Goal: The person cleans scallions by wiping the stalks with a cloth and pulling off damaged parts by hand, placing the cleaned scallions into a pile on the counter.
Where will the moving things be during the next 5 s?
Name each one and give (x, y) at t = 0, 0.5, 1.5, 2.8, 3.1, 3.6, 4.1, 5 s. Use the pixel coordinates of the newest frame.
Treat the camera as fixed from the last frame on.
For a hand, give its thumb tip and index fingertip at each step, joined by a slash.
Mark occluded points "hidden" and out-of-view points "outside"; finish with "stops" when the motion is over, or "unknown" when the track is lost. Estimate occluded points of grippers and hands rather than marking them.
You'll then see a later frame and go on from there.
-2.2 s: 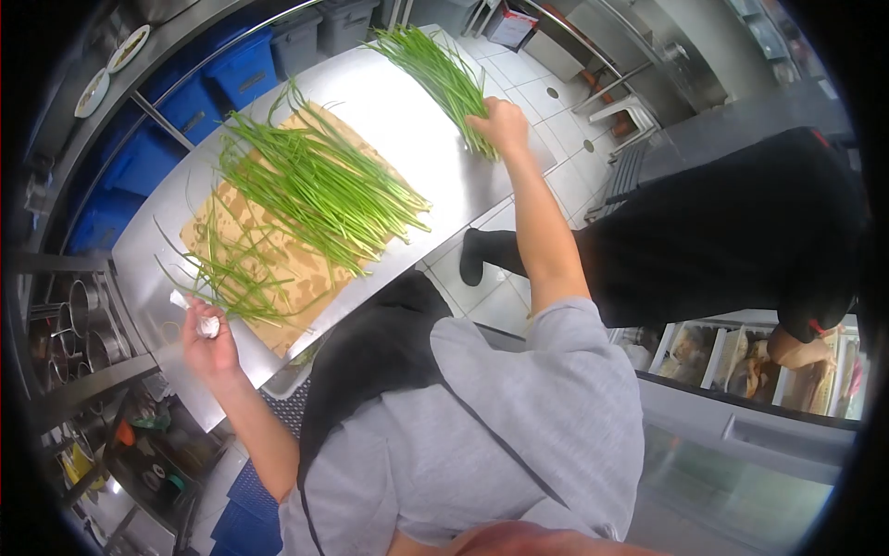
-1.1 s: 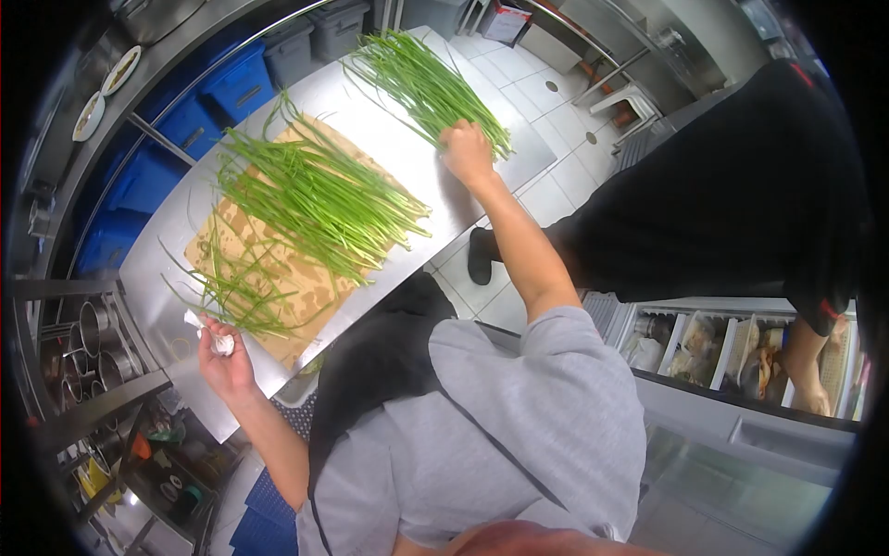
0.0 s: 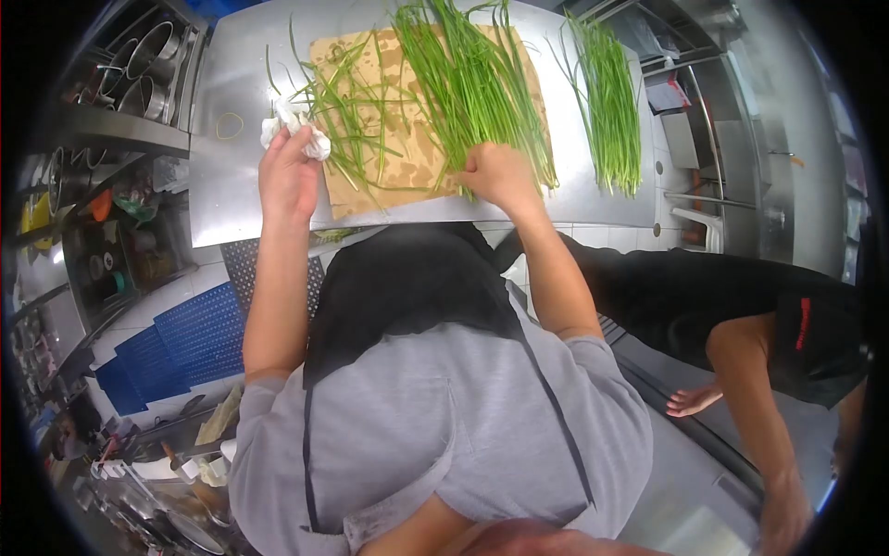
crumpled white cloth: (306, 136) (325, 125) (355, 118) (298, 62) (226, 72) (403, 134) (398, 134) (351, 117)
green scallion stalk: (456, 125) (464, 88) (332, 103) (378, 92) (431, 82) (403, 93) (409, 95) (328, 99)
left hand: (303, 127)/(305, 113) (321, 126)/(322, 115) (356, 127)/(360, 112) (290, 55)/(292, 52) (220, 63)/(225, 57) (403, 124)/(411, 119) (395, 125)/(403, 117) (350, 118)/(341, 109)
right hand: (469, 173)/(474, 172) (488, 132)/(485, 123) (383, 139)/(388, 136) (485, 147)/(480, 131) (517, 127)/(510, 119) (440, 146)/(443, 146) (445, 128)/(448, 130) (389, 124)/(394, 118)

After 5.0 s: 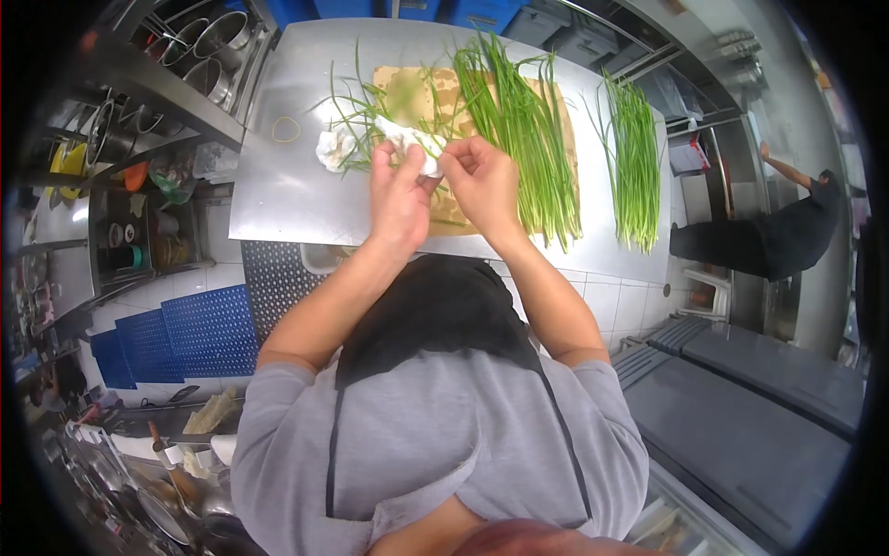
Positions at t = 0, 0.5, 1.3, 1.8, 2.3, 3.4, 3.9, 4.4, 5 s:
crumpled white cloth: (414, 146) (416, 143) (350, 94) (315, 113) (343, 130) (372, 145) (393, 148) (426, 152) (428, 158)
green scallion stalk: (396, 125) (394, 112) (459, 145) (677, 144) (645, 165) hidden hidden hidden hidden
green scallion stalk: hidden hidden hidden hidden hidden (503, 144) (509, 142) (522, 143) (472, 120)
left hand: (415, 147)/(405, 137) (424, 144)/(406, 137) (353, 89)/(351, 84) (317, 107)/(320, 101) (338, 123)/(348, 114) (361, 135)/(366, 125) (384, 139)/(392, 131) (412, 143)/(421, 139) (425, 155)/(423, 152)
right hand: (448, 159)/(451, 154) (447, 175)/(446, 172) (564, 200)/(565, 195) (690, 180)/(691, 177) (649, 220)/(649, 218) (508, 202)/(515, 196) (527, 187)/(524, 190) (545, 191)/(546, 184) (491, 165)/(488, 167)

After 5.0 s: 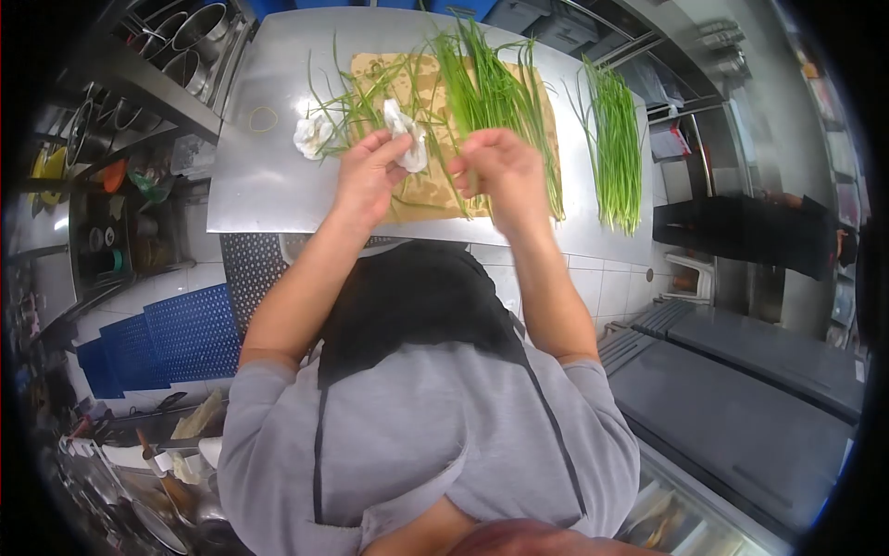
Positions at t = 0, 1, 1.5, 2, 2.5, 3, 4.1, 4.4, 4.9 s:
crumpled white cloth: (407, 139) (401, 146) (407, 138) (357, 82) (284, 69) (259, 88) (363, 145) (412, 140) (409, 143)
green scallion stalk: (451, 97) (392, 108) (384, 107) (413, 117) (432, 121) (509, 110) (471, 115) (404, 105) (377, 119)
left hand: (404, 136)/(402, 134) (385, 141)/(393, 132) (402, 132)/(396, 127) (353, 76)/(354, 69) (286, 65)/(283, 61) (261, 85)/(254, 80) (360, 136)/(358, 126) (401, 131)/(403, 128) (410, 147)/(400, 141)
right hand: (471, 142)/(468, 145) (430, 162)/(436, 162) (437, 173)/(441, 168) (517, 196)/(518, 193) (551, 190)/(552, 187) (569, 175)/(565, 165) (499, 160)/(495, 164) (458, 132)/(460, 132) (435, 163)/(438, 162)

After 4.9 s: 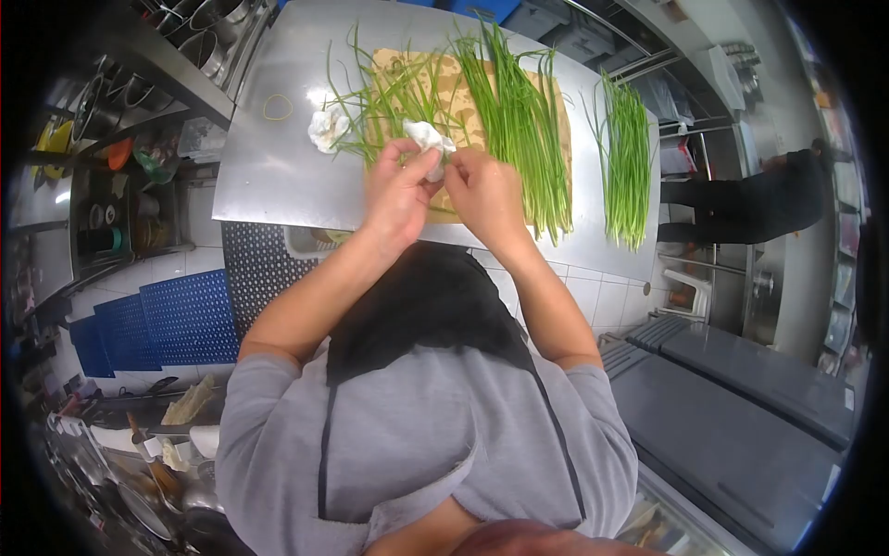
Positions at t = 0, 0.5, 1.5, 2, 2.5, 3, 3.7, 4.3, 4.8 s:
crumpled white cloth: (429, 146) (431, 127) (319, 48) (320, 73) (316, 78) (320, 97) (355, 116) (342, 132) (346, 137)
green scallion stalk: (399, 118) (413, 113) (479, 144) (604, 119) (680, 106) (643, 153) hidden hidden hidden
left hand: (430, 150)/(420, 143) (429, 124)/(425, 120) (322, 48)/(315, 43) (323, 71)/(320, 65) (317, 72)/(316, 65) (319, 96)/(319, 87) (349, 110)/(356, 106) (332, 122)/(335, 114) (335, 124)/(336, 121)
right hand: (455, 168)/(457, 168) (471, 189)/(470, 178) (594, 236)/(589, 227) (658, 225)/(654, 213) (700, 199)/(695, 188) (644, 206)/(645, 202) (530, 197)/(528, 196) (488, 183)/(496, 186) (494, 180)/(496, 179)

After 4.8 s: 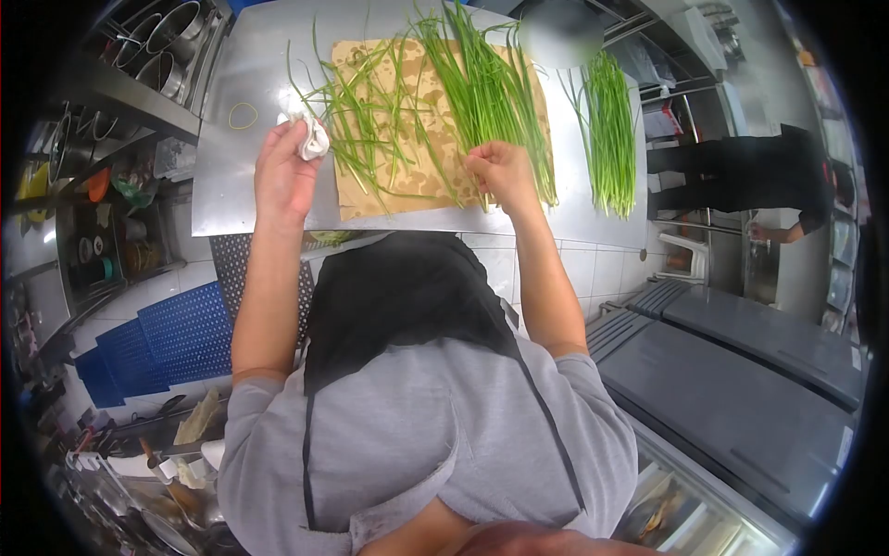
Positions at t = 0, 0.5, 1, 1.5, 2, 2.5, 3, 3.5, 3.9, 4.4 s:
crumpled white cloth: (310, 136) (313, 135) (320, 139) (364, 136) (341, 138) (350, 137) (364, 138) (377, 129) (326, 92) (242, 62)
green scallion stalk: (453, 111) (453, 113) (434, 121) (424, 99) (452, 87) (453, 89) (359, 110) (346, 109) (375, 122) (420, 104)
left hand: (297, 125)/(298, 122) (301, 128)/(304, 121) (312, 132)/(313, 124) (361, 136)/(355, 132) (339, 140)/(332, 132) (344, 135)/(339, 126) (359, 135)/(357, 130) (379, 137)/(365, 135) (327, 93)/(313, 93) (250, 63)/(234, 68)
right hand: (469, 160)/(472, 159) (477, 156)/(477, 156) (453, 174)/(456, 170) (448, 149)/(446, 139) (487, 128)/(479, 123) (480, 133)/(478, 130) (401, 138)/(404, 134) (397, 158)/(399, 154) (470, 165)/(469, 163) (507, 146)/(505, 145)

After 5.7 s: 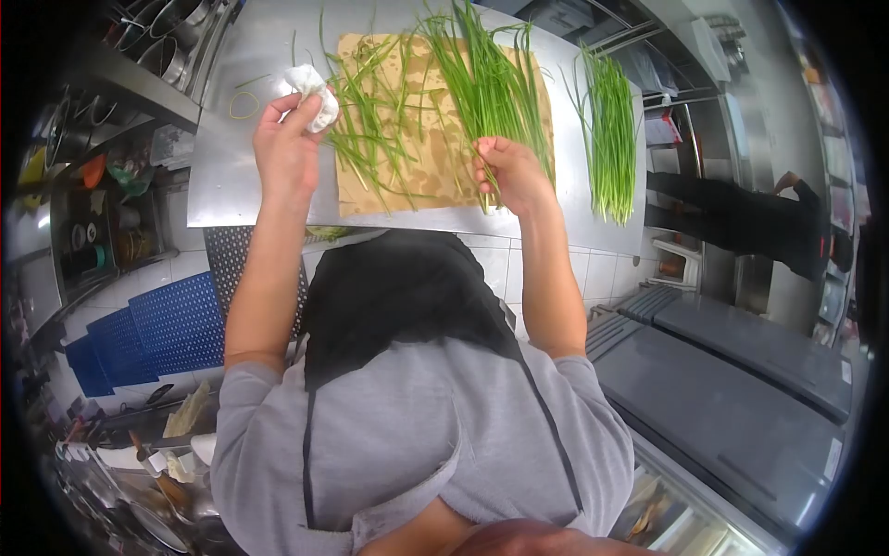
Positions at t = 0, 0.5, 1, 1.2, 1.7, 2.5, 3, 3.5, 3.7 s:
crumpled white cloth: (315, 99) (306, 111) (310, 114) (317, 122) (363, 128) (375, 117) (282, 67) (256, 89) (253, 99)
green scallion stalk: (458, 111) (460, 130) (452, 138) (449, 137) (465, 96) (367, 114) (442, 126) (633, 126) hidden
left hand: (313, 99)/(302, 96) (303, 110)/(294, 103) (307, 113)/(299, 104) (314, 119)/(307, 111) (360, 130)/(360, 118) (376, 122)/(361, 117) (282, 69)/(271, 70) (261, 90)/(258, 82) (261, 98)/(258, 88)
right hand: (482, 145)/(476, 149) (491, 162)/(483, 152) (490, 173)/(479, 159) (490, 179)/(484, 164) (498, 122)/(498, 112) (426, 169)/(430, 170) (549, 192)/(551, 191) (640, 167)/(641, 168) (628, 180)/(629, 180)

